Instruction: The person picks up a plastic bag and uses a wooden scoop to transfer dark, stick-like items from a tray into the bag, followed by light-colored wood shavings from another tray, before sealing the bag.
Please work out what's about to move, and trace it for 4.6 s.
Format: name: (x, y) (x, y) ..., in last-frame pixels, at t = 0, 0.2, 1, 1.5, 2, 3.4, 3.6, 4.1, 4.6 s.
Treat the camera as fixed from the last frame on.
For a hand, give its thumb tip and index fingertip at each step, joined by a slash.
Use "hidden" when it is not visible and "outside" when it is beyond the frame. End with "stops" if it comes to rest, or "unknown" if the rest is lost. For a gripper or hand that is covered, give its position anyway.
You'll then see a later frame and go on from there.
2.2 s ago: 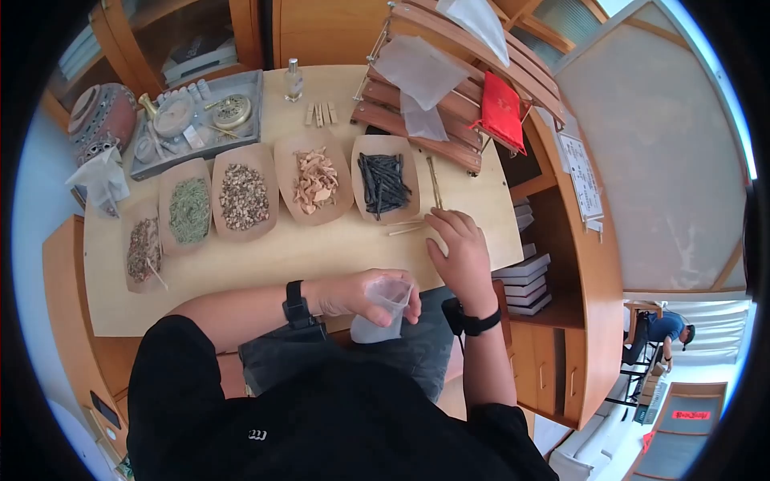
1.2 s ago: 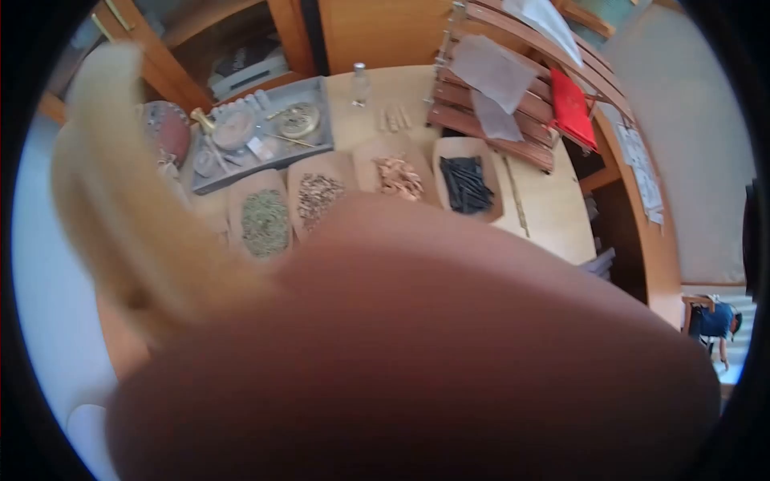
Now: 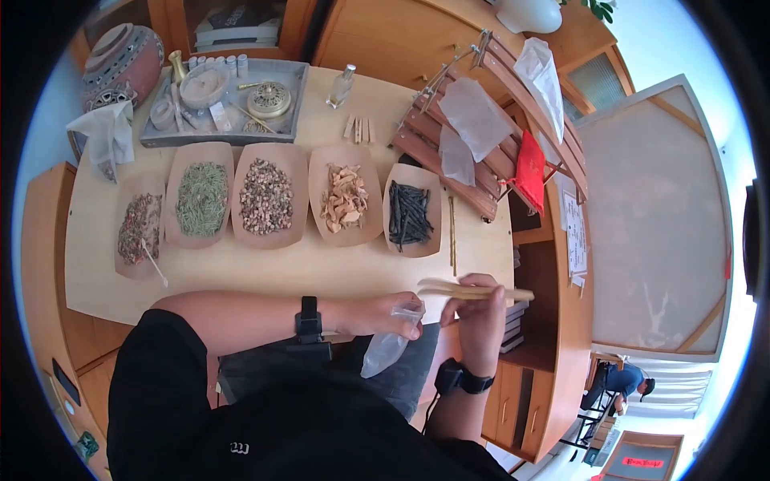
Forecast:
small translucent bag: (390, 340) (388, 342) (392, 331) (393, 318) (392, 333) (394, 321) (392, 331) (394, 329) (389, 323)
wooden tongs: (475, 291) (461, 275) (467, 258) (434, 332) (438, 248) (470, 309) (450, 258) (419, 206) (475, 270)
dark herb stick: hidden hidden (430, 238) (393, 294) hidden hidden hidden hidden hidden
left hand: (419, 333)/(424, 321) (418, 338)/(421, 326) (417, 322)/(423, 304) (413, 329)/(421, 298) (410, 351)/(419, 328) (414, 331)/(421, 306) (411, 347)/(419, 324) (409, 348)/(419, 322) (415, 325)/(418, 308)
right hand: (498, 287)/(464, 278) (465, 267)/(445, 258) (462, 258)/(464, 246) (427, 339)/(433, 327) (431, 249)/(435, 237) (470, 314)/(468, 299) (448, 259)/(451, 244) (417, 207)/(415, 197) (479, 273)/(479, 257)

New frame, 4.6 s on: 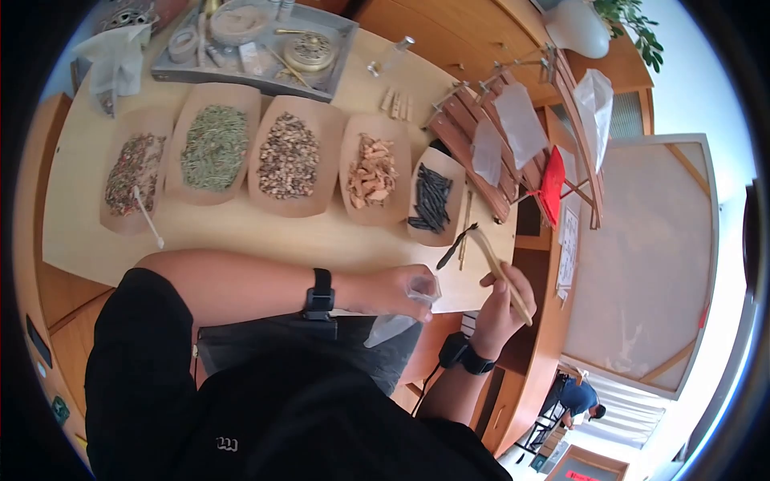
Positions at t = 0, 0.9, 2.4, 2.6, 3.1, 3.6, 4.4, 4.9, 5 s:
small translucent bag: (402, 311) (402, 316) (405, 305) (403, 301) (401, 298) (410, 292) (407, 302) (410, 312) (408, 310)
wooden tongs: (500, 274) (447, 244) (465, 232) (453, 207) (468, 218) (492, 284) (463, 324) (491, 313) (483, 283)
dark herb stick: hidden hidden hidden hidden hidden (442, 252) (421, 293) hidden hidden
left hand: (430, 318)/(431, 300) (423, 333)/(430, 312) (430, 317)/(434, 298) (431, 308)/(432, 293) (429, 304)/(431, 288) (431, 295)/(434, 279) (414, 325)/(438, 296) (432, 319)/(438, 296) (430, 313)/(435, 292)
right hand: (501, 277)/(503, 261) (443, 249)/(449, 231) (460, 232)/(464, 220) (447, 206)/(451, 196) (462, 216)/(461, 207) (483, 281)/(490, 272) (454, 328)/(459, 315) (487, 313)/(494, 305) (479, 282)/(487, 275)

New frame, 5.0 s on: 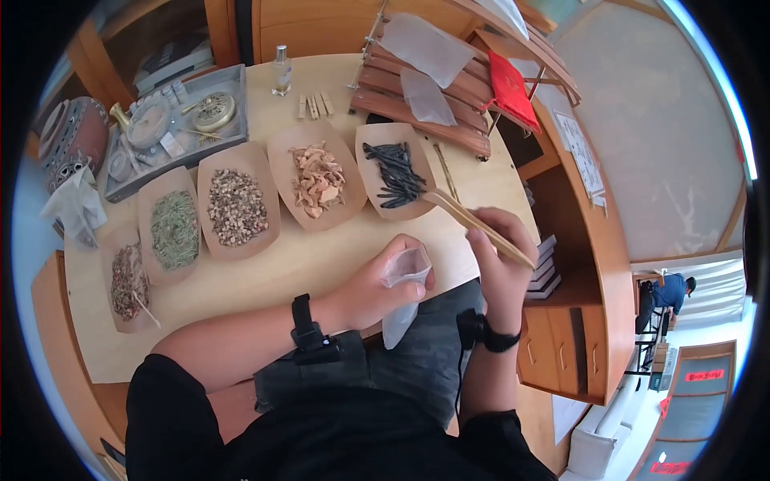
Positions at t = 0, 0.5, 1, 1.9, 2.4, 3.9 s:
wooden tongs: (479, 226) (431, 184) (461, 202) (456, 247) (479, 279) (461, 281)
left hand: (425, 288)/(429, 262) (415, 261)/(415, 234) (415, 262)/(418, 234) (420, 274)/(427, 242) (424, 282)/(428, 251) (429, 298)/(432, 268)
right hand: (473, 228)/(479, 216) (422, 184)/(428, 183) (447, 200)/(454, 213) (450, 243)/(456, 260) (471, 283)/(479, 289) (466, 285)/(458, 296)

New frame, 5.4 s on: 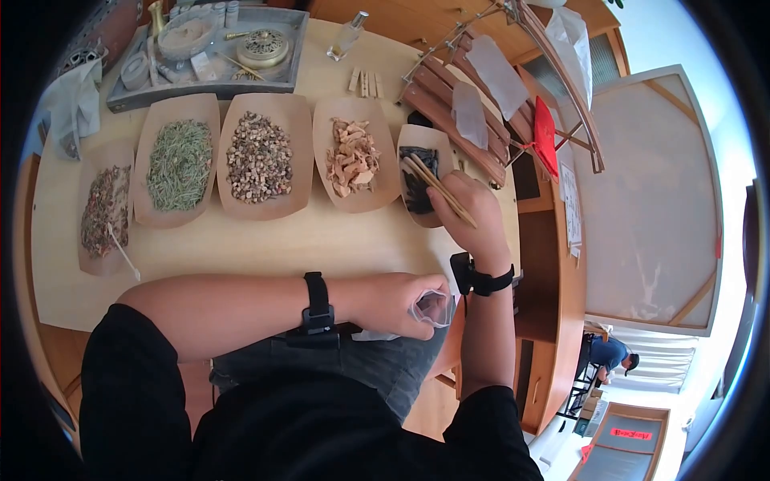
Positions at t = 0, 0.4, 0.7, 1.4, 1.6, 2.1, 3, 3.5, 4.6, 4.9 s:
small translucent bag: (423, 311) (417, 298) (418, 292) (423, 298) (424, 294) (416, 288) (420, 290) (417, 286) (410, 285) (411, 282)
wooden tongs: (440, 191) (496, 227) (488, 290) (459, 220) (442, 213) (477, 264) (450, 200) (498, 231) (445, 189) (478, 235)
dark herb stick: hidden (454, 189) (452, 249) hidden hidden hidden hidden hidden hidden hidden
left hand: (428, 335)/(441, 306) (433, 313)/(443, 287) (439, 295)/(447, 271) (435, 316)/(448, 282) (437, 312)/(449, 278) (439, 292)/(444, 266) (439, 299)/(442, 271) (439, 286)/(443, 261) (438, 273)/(435, 259) (436, 282)/(432, 260)
right hand: (434, 190)/(448, 197) (489, 222)/(491, 235) (485, 292)/(482, 298) (448, 218)/(459, 233) (433, 211)/(440, 220) (472, 259)/(475, 271) (443, 195)/(454, 207) (503, 229)/(493, 235) (434, 186)/(434, 188) (477, 228)/(473, 244)

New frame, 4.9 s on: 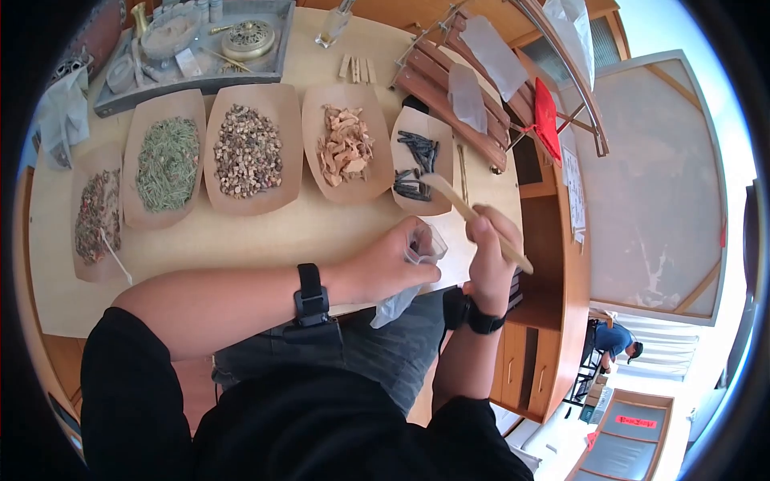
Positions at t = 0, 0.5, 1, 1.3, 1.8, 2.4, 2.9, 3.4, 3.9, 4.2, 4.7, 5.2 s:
small translucent bag: (409, 273) (412, 278) (407, 280) (406, 286) (413, 300) (415, 306) (413, 307) (412, 299) (417, 292) (414, 292) (409, 292) (407, 293)
wooden tongs: (479, 222) (493, 256) (456, 202) (494, 248) (525, 292) (527, 280) (489, 263) (493, 246) (487, 254) (463, 260) (487, 263) (466, 199)
thin brass rod: (463, 176) (463, 176) (463, 176) (463, 176) (463, 176) (463, 176) (463, 176) (468, 184) (440, 226) stops
left hand: (436, 273)/(431, 249) (437, 282)/(441, 258) (437, 268)/(436, 258) (436, 266)/(438, 252) (439, 281)/(443, 262) (437, 284)/(442, 265) (438, 283)/(442, 266) (436, 275)/(439, 260) (437, 268)/(437, 255) (437, 264)/(437, 250) (435, 266)/(438, 254) (437, 271)/(439, 256)
right hand: (477, 215)/(473, 232) (485, 252)/(489, 272) (446, 196)/(454, 211) (492, 246)/(484, 264) (530, 290)/(515, 266) (513, 298)/(519, 273) (489, 279)/(492, 273) (502, 261)/(494, 269) (493, 276)/(486, 271) (468, 280)/(474, 262) (506, 281)/(490, 248) (460, 198)/(463, 190)

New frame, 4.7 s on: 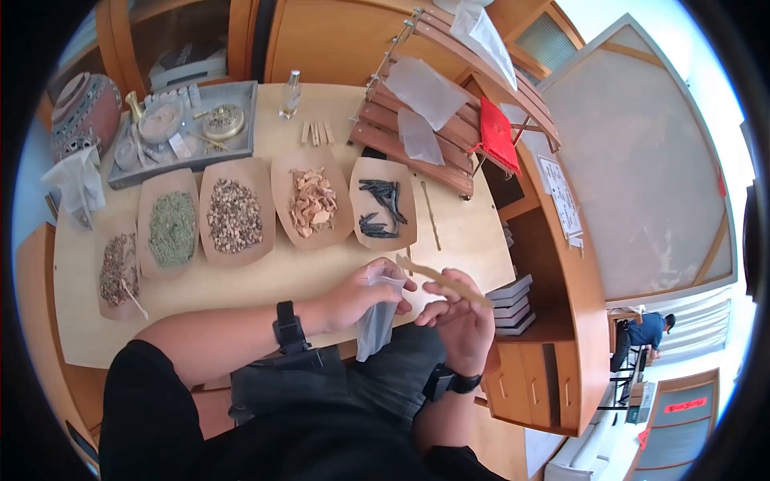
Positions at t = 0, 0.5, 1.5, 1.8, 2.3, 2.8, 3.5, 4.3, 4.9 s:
small translucent bag: (378, 319) (378, 320) (379, 319) (378, 320) (386, 320) (397, 329) (392, 323) (393, 319) (388, 314)
wooden tongs: (445, 281) (413, 226) (435, 179) (458, 222) (452, 226) (414, 203) (457, 263) (442, 217) (442, 239)
dark herb stick: hidden hidden (394, 213) (392, 251) hidden hidden hidden hidden hidden
left hand: (397, 292)/(402, 282) (401, 296)/(404, 284) (400, 298)/(403, 285) (399, 295)/(406, 283) (402, 329)/(417, 302) (394, 348)/(412, 323) (400, 337)/(420, 304) (398, 337)/(414, 310) (401, 324)/(411, 297)
right hand: (465, 295)/(447, 267) (406, 227)/(408, 220) (415, 198)/(412, 186) (438, 237)/(433, 224) (427, 239)/(424, 226) (401, 218)/(401, 205) (435, 271)/(437, 260) (416, 232)/(419, 217) (422, 248)/(424, 234)

